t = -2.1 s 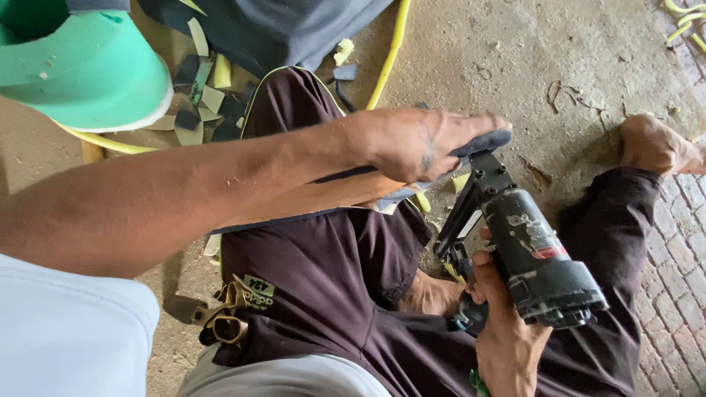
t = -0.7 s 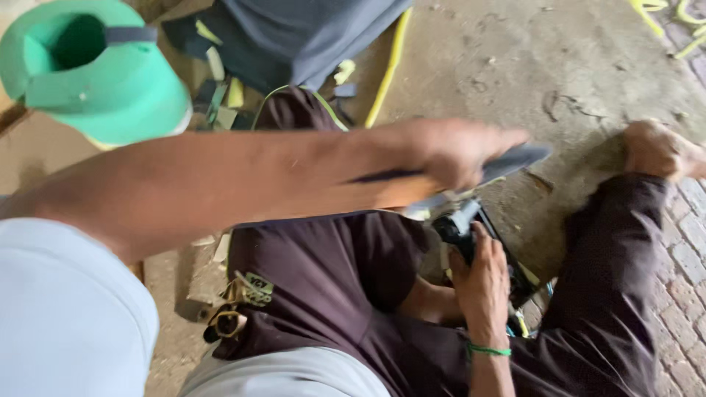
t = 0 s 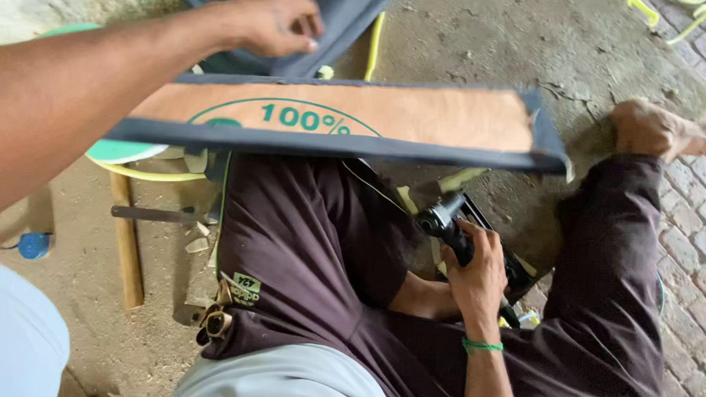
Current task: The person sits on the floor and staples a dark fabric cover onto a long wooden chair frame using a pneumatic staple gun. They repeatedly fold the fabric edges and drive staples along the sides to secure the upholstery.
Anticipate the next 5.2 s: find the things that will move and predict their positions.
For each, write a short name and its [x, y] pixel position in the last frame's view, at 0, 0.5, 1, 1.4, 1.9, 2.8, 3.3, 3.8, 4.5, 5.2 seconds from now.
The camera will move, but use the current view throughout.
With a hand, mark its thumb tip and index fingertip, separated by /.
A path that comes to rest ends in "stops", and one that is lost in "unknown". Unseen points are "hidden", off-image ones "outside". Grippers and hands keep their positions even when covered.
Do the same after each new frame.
long wooden panel covered in dark grey fabric: [314, 119] [279, 125] [333, 143] [474, 126] [632, 183] [380, 173] [396, 167] [416, 201] [406, 186] [404, 184]
black pneumatic staple gun: [469, 237] [456, 236] [454, 234] [451, 231] stops
left hand: [321, 48]/[322, 31] [389, 119]/[371, 94] [424, 154]/[415, 121] [478, 101]/[487, 95] [546, 167]/[584, 175] [395, 152]/[384, 144] [429, 195]/[446, 181] [456, 197]/[467, 173] [448, 217]/[449, 216] [469, 249]/[473, 242]
right hand: [446, 251]/[464, 224] [439, 249]/[456, 222] [438, 242]/[454, 221] [446, 239]/[456, 225] [503, 262]/[505, 250] [415, 172]/[417, 164] [453, 98]/[447, 85] [535, 60]/[544, 45] [441, 104]/[434, 84] [343, 166]/[340, 137]

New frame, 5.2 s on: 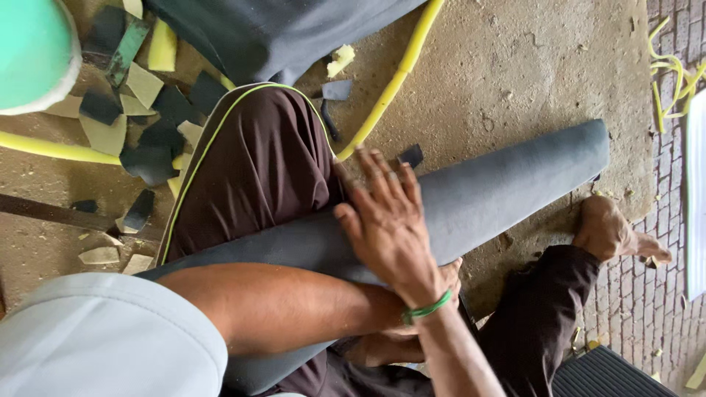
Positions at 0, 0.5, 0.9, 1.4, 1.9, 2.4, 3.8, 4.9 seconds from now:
long wooden panel covered in dark grey fabric: [397, 237] [384, 237] [387, 224] [393, 223] [362, 203] [379, 245] [441, 329] [372, 274]
left hand: [429, 314]/[433, 304] [426, 312]/[425, 303] [423, 302]/[409, 300] [423, 297]/[408, 296] [448, 288]/[437, 283] [460, 280]/[468, 264] [461, 378]/[538, 288] [429, 362]/[518, 307]
right hand: [339, 207]/[346, 157] [371, 208]/[371, 173] [498, 167]/[495, 136] [588, 128]/[584, 113] [532, 158]/[549, 136] [400, 359]/[395, 330] [521, 342]/[494, 306] [526, 264]/[488, 249]

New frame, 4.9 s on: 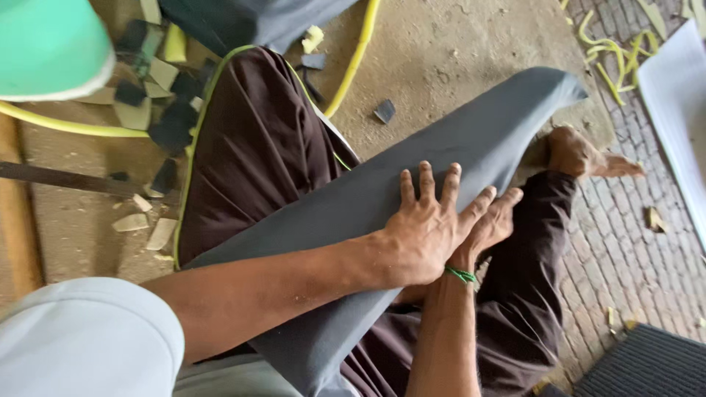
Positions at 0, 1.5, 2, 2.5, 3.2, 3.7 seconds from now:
long wooden panel covered in dark grey fabric: [386, 215] [404, 182] [398, 170] [407, 168] [382, 162] [387, 162]
black pneumatic staple gun: [459, 274] [459, 274] [459, 274] [459, 274] [496, 206] [473, 188]
left hand: [436, 253]/[492, 185] [471, 158]/[455, 119] [469, 114]/[442, 142] [468, 147]/[485, 101] [436, 144]/[463, 92] [443, 146]/[475, 91]
right hand: [518, 192]/[487, 193] [509, 152]/[492, 167] [472, 151]/[443, 168] [468, 207]/[465, 215] [506, 236]/[508, 229] [488, 216]/[489, 209]

